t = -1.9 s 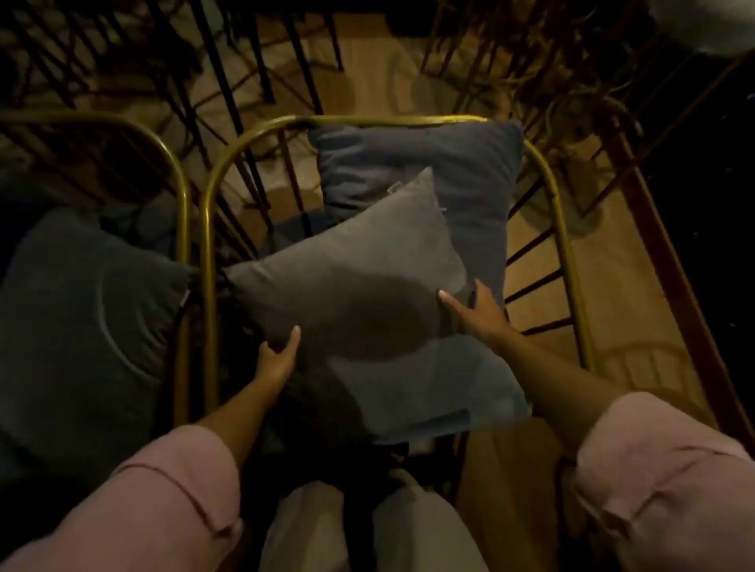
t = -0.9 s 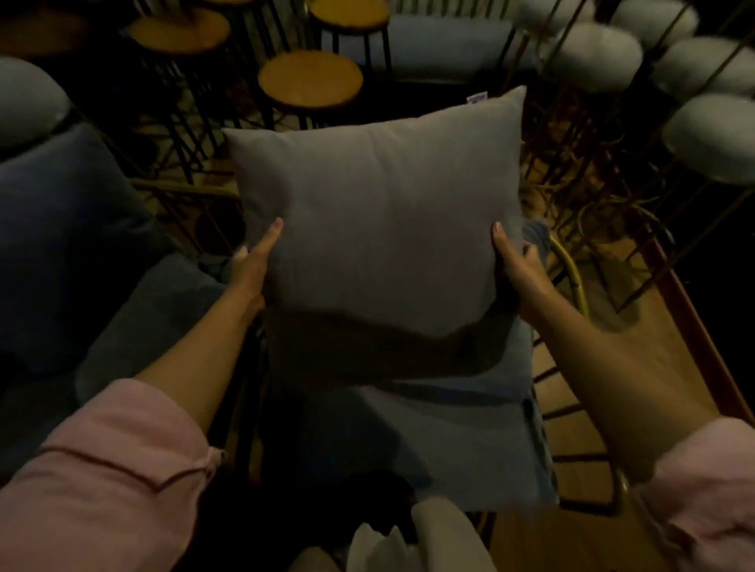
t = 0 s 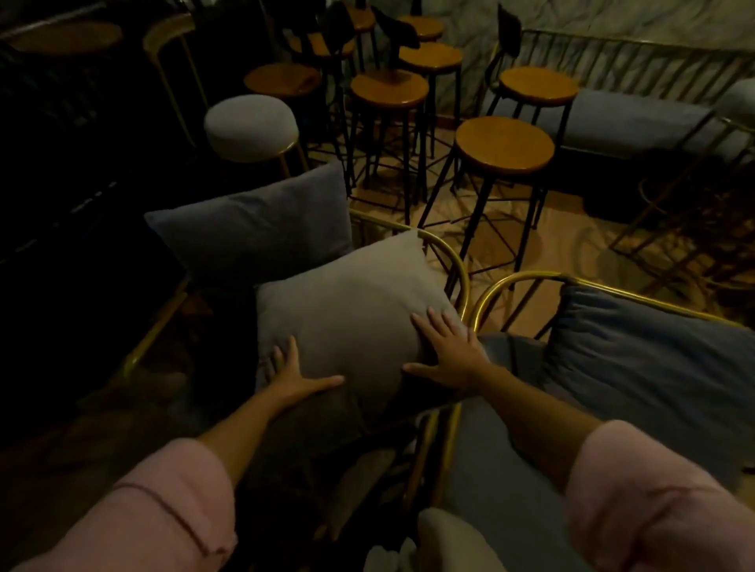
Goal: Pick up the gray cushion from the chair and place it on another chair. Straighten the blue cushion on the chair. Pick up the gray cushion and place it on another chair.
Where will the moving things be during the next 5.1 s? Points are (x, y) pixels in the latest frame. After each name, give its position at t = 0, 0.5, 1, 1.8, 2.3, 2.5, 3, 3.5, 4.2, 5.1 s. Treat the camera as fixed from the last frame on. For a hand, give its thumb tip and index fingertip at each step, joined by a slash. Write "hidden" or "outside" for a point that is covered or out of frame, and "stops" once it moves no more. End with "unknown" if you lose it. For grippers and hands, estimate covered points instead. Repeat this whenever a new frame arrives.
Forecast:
light gray cushion: (354, 336) (356, 340) (356, 318) (356, 318) (356, 318) (356, 318) (356, 318) (356, 318) (356, 318) (353, 347)
wrinkled blue cushion: (655, 377) (655, 377) (655, 377) (637, 392) (643, 392) (635, 416) (591, 480) (565, 477) (557, 485) (557, 485)
left hand: (338, 378)/(285, 338) (417, 327)/(384, 294) (586, 378)/(559, 352) (605, 359)/(557, 360) (609, 365)/(579, 355) (609, 385)/(578, 369) (583, 450)/(515, 419) (558, 490)/(501, 437) (549, 439)/(524, 413) (285, 366)/(274, 382)
right hand: (406, 362)/(417, 311) (489, 356)/(509, 334) outside/(753, 459) (736, 407)/(748, 420) outside outside (716, 493)/(732, 481) (623, 519)/(648, 480) (670, 462)/(663, 445) (420, 309)/(439, 302)

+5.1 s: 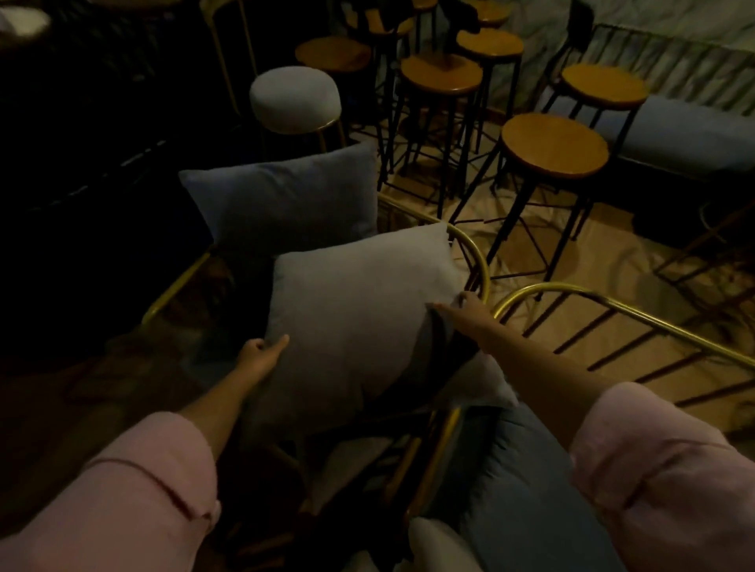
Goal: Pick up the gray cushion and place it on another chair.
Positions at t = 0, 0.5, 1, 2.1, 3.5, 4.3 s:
light gray cushion: (360, 330) (363, 333) (450, 305) (737, 341) (752, 381) (752, 381)
gray velvet cushion: hidden hidden hidden (489, 307) (489, 307) (347, 360)
left hand: (287, 337)/(276, 352) (282, 293)/(276, 324) (353, 259)/(350, 276) (682, 283)/(604, 272) (341, 375)/(335, 380) (286, 372)/(305, 397)
right hand: (428, 302)/(450, 298) (429, 278)/(459, 295) (579, 284)/(566, 297) outside (502, 340)/(511, 358) (386, 319)/(428, 319)

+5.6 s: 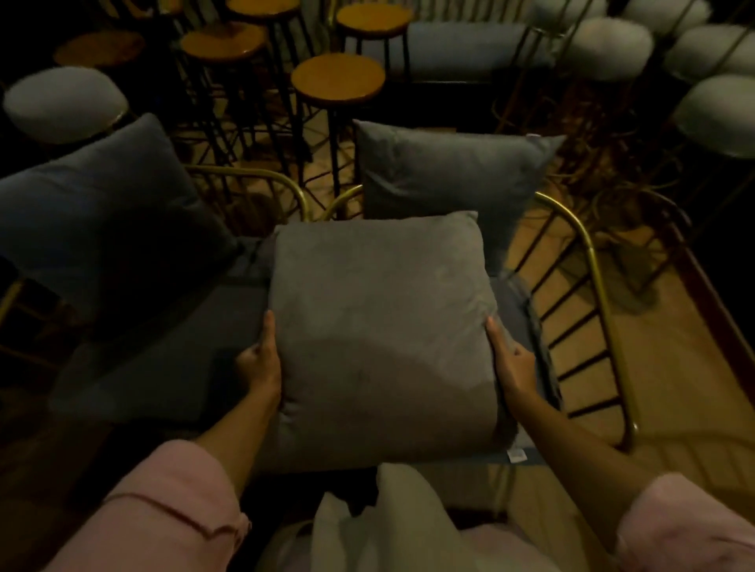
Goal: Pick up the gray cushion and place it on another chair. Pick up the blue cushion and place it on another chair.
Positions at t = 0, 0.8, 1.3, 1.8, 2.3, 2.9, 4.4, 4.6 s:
gray velvet cushion: (383, 342) (443, 332) (427, 324) stops
smooth blue cushion: (106, 230) (106, 230) (106, 230) (106, 230) (138, 232) (131, 243) (195, 326) (185, 328)
left hand: (270, 314)/(288, 347) (414, 344)/(359, 313) (227, 283)/(202, 273) (33, 271)/(16, 275) (58, 252)/(21, 275) (13, 263)/(14, 278) (112, 318)/(94, 309) (110, 326)/(87, 318)
right hand: (492, 322)/(484, 338) (475, 364)/(521, 334) (338, 252)/(354, 235) (156, 216)/(176, 209) (142, 179)/(186, 191) (131, 186)/(162, 191) (207, 306)/(247, 297) (195, 315)/(239, 302)

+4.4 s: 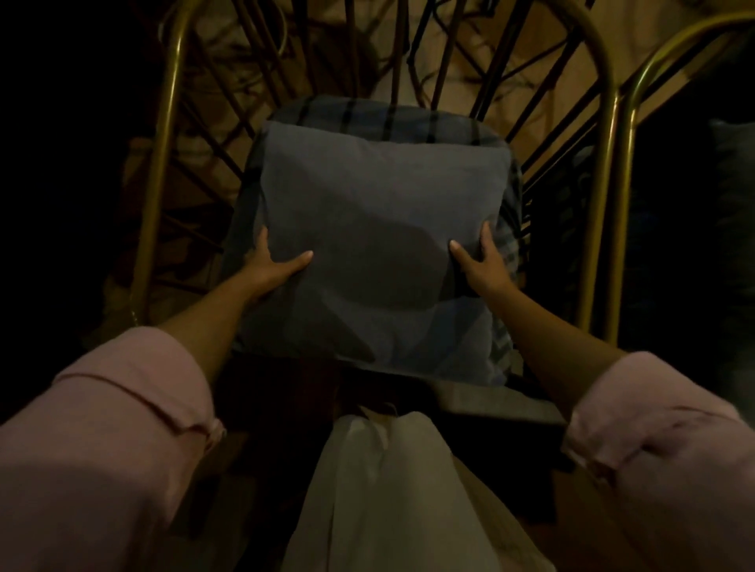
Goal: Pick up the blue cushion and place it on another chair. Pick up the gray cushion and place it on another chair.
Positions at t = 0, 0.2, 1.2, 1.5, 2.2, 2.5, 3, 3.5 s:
gray velvet cushion: (734, 248) (734, 248) (734, 248) outside outside outside outside outside
smooth blue cushion: (377, 250) (375, 255) (418, 189) stops
left hand: (318, 253)/(264, 228) (329, 269)/(265, 245) outside/(729, 235) outside/(720, 235) outside outside outside outside
right hand: (447, 238)/(484, 221) (444, 254)/(483, 231) outside outside outside outside outside outside

